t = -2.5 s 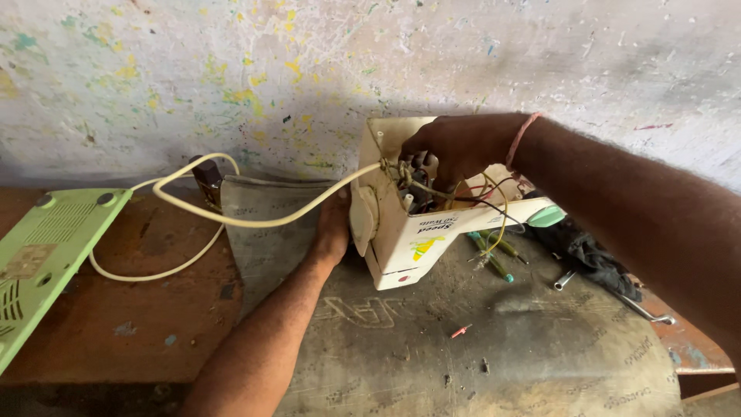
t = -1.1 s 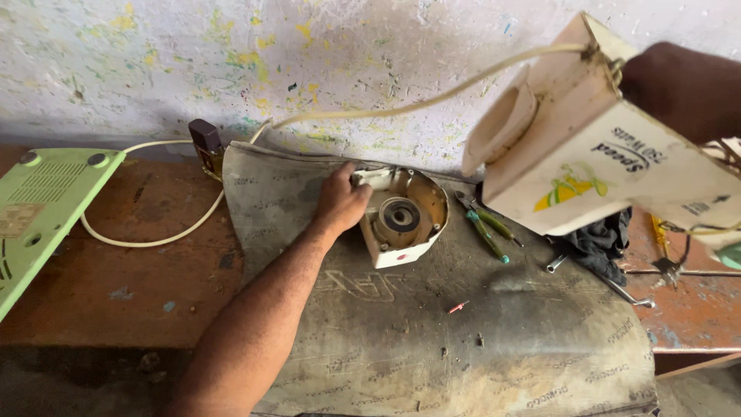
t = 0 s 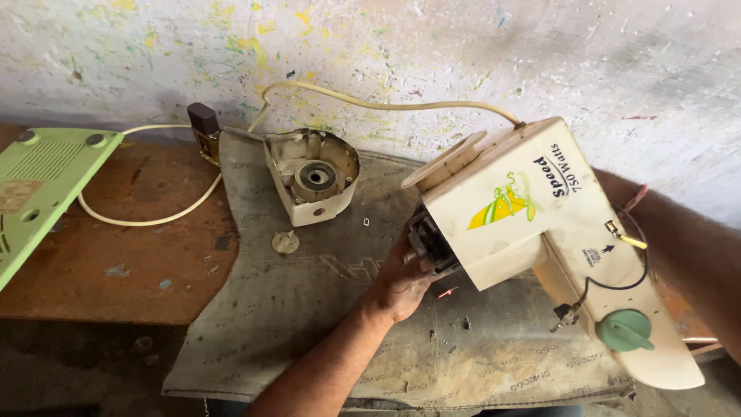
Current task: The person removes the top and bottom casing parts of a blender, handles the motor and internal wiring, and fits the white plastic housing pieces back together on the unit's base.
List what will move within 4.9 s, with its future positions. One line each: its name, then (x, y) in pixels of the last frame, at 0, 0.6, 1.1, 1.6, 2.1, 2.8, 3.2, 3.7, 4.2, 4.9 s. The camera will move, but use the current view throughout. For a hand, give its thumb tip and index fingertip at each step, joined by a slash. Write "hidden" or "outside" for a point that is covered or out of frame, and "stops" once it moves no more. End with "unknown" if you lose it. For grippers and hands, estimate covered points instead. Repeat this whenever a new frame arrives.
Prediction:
cream blender base with motor and green knob: (544, 232) (502, 223) (516, 215) (427, 230) (406, 262) (418, 270) (422, 260) (428, 245) (428, 251) (418, 249)
left hand: (433, 265)/(433, 205) (395, 247)/(414, 223) (425, 176)/(418, 174) (485, 130)/(464, 102) (465, 180)/(413, 172) (436, 179)/(416, 176) (425, 202)/(424, 164) (415, 226)/(411, 196) (428, 232)/(417, 201) (420, 184)/(423, 152)
right hand: (531, 190)/(516, 176) (531, 144)/(518, 149) (547, 165)/(536, 190) (491, 192)/(462, 199) (463, 235)/(440, 243) (472, 258)/(471, 271) (519, 194)/(508, 182) (504, 189)/(481, 178) (504, 190)/(482, 179) (459, 237)/(473, 210)

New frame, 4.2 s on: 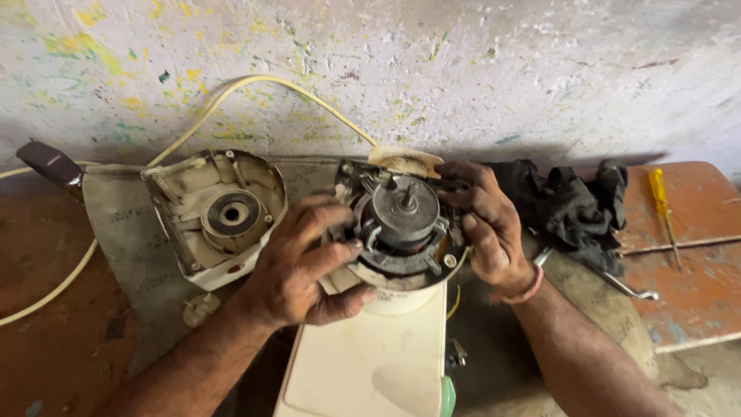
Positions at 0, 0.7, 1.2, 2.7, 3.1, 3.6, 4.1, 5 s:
cream blender base with motor and green knob: (382, 307) (367, 311) (367, 316) (361, 321) (361, 321) (361, 321) (361, 321) (366, 324)
black rubber ring: (233, 214) (233, 214) (233, 214) (233, 214) (233, 214) (227, 209) (285, 155) (425, 214)
left hand: (373, 292)/(353, 250) (350, 233)/(357, 175) (364, 233)/(361, 181) (316, 266)/(306, 213) (200, 239)/(191, 215) (196, 226)/(204, 213) (259, 148)/(266, 146) (398, 259)/(370, 145)
right hand: (470, 222)/(441, 201) (414, 303)/(431, 256) (404, 288)/(432, 274) (476, 229)/(452, 174) (485, 202)/(466, 163) (469, 203)/(454, 172) (467, 205)/(453, 168) (418, 299)/(471, 191)

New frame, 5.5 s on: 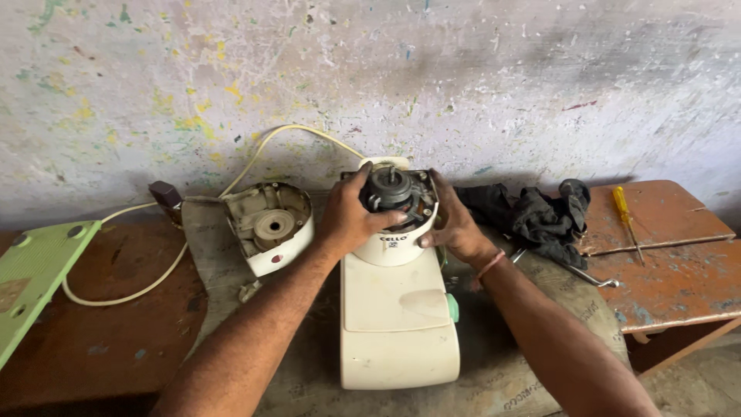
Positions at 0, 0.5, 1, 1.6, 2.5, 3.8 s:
cream plastic top housing cover: (270, 227) (270, 227) (270, 227) (270, 227) (272, 223) (374, 102)
left hand: (401, 220)/(373, 168) (393, 191)/(374, 158) (394, 192)/(377, 164) (392, 189)/(377, 163) (338, 187)/(315, 165) (300, 77)/(329, 85)
right hand: (419, 248)/(429, 172) (424, 185)/(420, 149) (399, 201)/(393, 167) (403, 193)/(393, 166) (437, 163)/(433, 143) (449, 122)/(433, 89)

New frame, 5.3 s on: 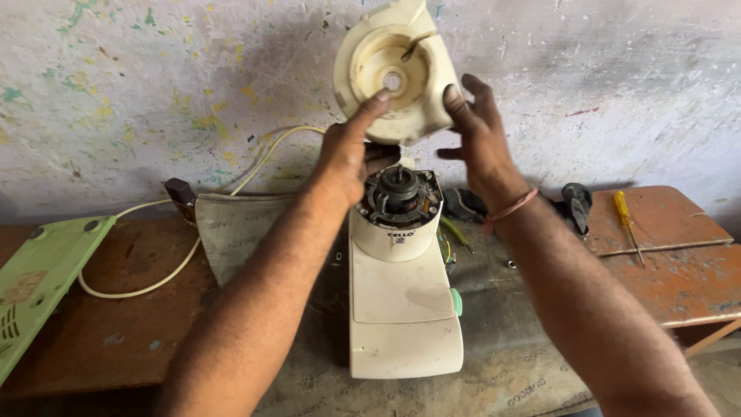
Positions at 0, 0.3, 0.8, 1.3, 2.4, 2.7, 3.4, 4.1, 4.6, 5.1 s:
cream plastic top housing cover: (396, 75) (417, 77) (400, 150) (401, 174) (402, 183) (401, 183) (400, 183) (403, 182) stops
left hand: (382, 100)/(384, 120) (381, 111)/(379, 130) (374, 112)/(366, 133) (381, 137)/(349, 162) (380, 146)/(347, 166) (382, 148)/(356, 132) (375, 150)/(359, 131) (366, 157)/(359, 135) (406, 171)/(383, 116) (427, 190)/(401, 130)
right hand: (452, 90)/(470, 78) (458, 83)/(462, 68) (425, 99)/(415, 115) (423, 119)/(410, 135) (429, 125)/(419, 149) (428, 126)/(415, 141) (446, 120)/(426, 138) (442, 141)/(427, 137) (479, 159)/(451, 154) (445, 195)/(430, 185)

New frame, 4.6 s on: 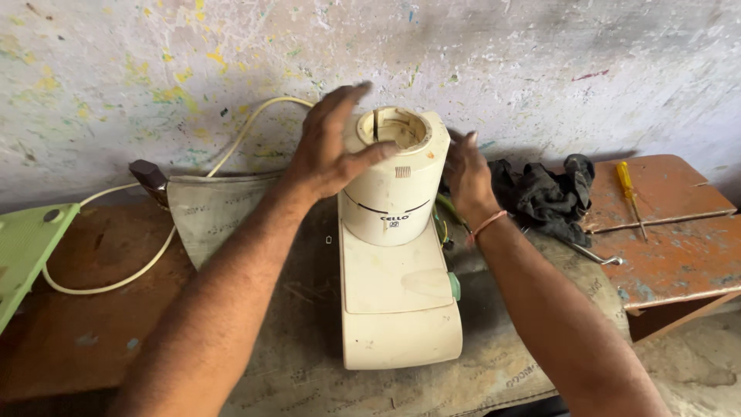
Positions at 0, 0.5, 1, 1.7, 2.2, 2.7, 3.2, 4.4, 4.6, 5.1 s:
cream blender base with motor and green knob: (397, 268) (397, 268) (397, 268) (397, 268) (397, 268) (397, 268) (397, 268) (385, 261) (378, 248) (366, 243)
cream plastic top housing cover: (395, 160) (395, 161) (396, 161) (393, 161) (393, 160) (395, 162) (394, 161) (348, 151) (314, 152) (282, 157)
left hand: (393, 149)/(366, 87) (418, 171)/(387, 102) (415, 169)/(384, 105) (405, 166)/(386, 110) (407, 160)/(382, 111) (451, 148)/(387, 102) (446, 151)/(408, 103) (378, 126)/(348, 92) (322, 119)/(305, 90) (257, 133)/(250, 108)
right hand: (474, 133)/(443, 127) (438, 173)/(421, 162) (439, 172)/(422, 162) (438, 174)/(420, 166) (438, 174)/(420, 164) (440, 174)/(424, 163) (438, 187)/(440, 198) (428, 173)/(411, 193) (409, 168)/(391, 184) (384, 159)/(372, 166)

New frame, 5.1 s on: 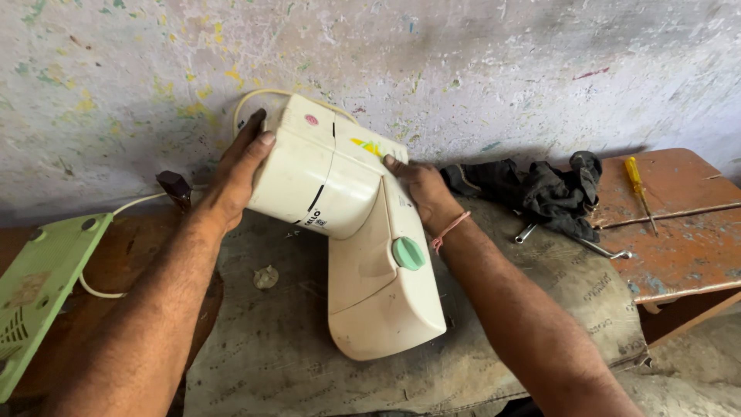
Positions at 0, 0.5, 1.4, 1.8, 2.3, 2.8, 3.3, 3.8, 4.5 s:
cream blender base with motor and green knob: (373, 237) (407, 167) (426, 152) (431, 158) (435, 162) (429, 164) (431, 164) (436, 163) (442, 164)
cream plastic top housing cover: (292, 159) (300, 180) (371, 211) (378, 215) (380, 237) stops
left hand: (268, 136)/(262, 114) (252, 182)/(290, 153) (328, 201)/(351, 184) (336, 208)/(356, 199) (345, 218)/(334, 188) (357, 234)/(346, 224) (359, 234)/(350, 221) (359, 232)/(342, 235) (340, 133)/(330, 130)
right hand: (389, 158)/(379, 165) (361, 111)/(371, 94) (377, 154)/(367, 119) (378, 164)/(369, 132) (373, 210)/(354, 173) (371, 220)/(352, 178) (371, 217)/(352, 175) (366, 218)/(356, 175) (358, 202)/(367, 166)

